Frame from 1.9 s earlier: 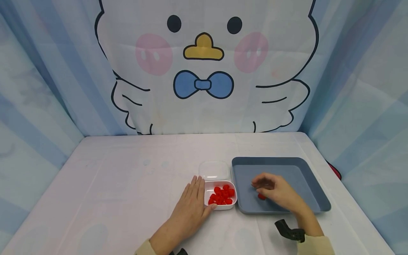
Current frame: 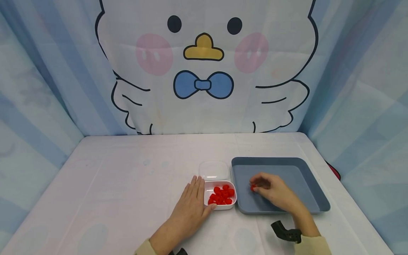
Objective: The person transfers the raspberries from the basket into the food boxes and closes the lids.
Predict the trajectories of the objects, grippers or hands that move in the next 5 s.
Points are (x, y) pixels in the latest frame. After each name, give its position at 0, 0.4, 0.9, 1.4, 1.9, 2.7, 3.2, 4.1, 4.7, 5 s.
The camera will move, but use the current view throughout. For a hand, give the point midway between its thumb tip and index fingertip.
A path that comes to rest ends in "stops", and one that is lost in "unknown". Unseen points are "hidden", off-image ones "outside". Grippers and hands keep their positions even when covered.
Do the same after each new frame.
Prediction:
red raspberry: (253, 188) (246, 186) (237, 185) (228, 186) (223, 188) hidden hidden hidden hidden hidden
right hand: (252, 185) (246, 183) (237, 182) (229, 183) (223, 186) (227, 181) (229, 178) (221, 166) (217, 166) (216, 169)

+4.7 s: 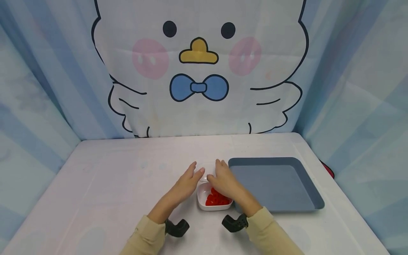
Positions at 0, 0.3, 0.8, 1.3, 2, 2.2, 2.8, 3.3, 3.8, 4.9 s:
clear plastic lid: (210, 171) (210, 171) (209, 172) (208, 171) (205, 172) (203, 170) (201, 165) (203, 162) (208, 166) (215, 189)
left hand: (202, 165) (202, 165) (203, 167) (200, 165) (194, 164) (193, 164) (189, 161) (191, 160) (196, 165) (202, 189)
right hand: (214, 167) (213, 169) (212, 170) (211, 169) (211, 163) (213, 160) (217, 154) (217, 154) (222, 160) (230, 188)

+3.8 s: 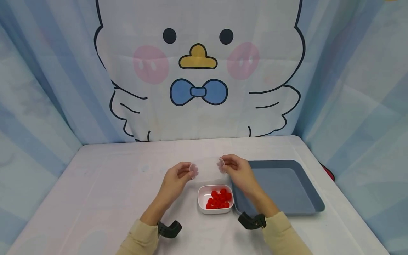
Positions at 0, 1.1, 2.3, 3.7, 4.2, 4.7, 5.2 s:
clear plastic lid: (208, 169) (214, 191) (216, 196) stops
left hand: (196, 168) (202, 192) (212, 196) (211, 198) stops
right hand: (222, 162) (229, 191) (217, 199) stops

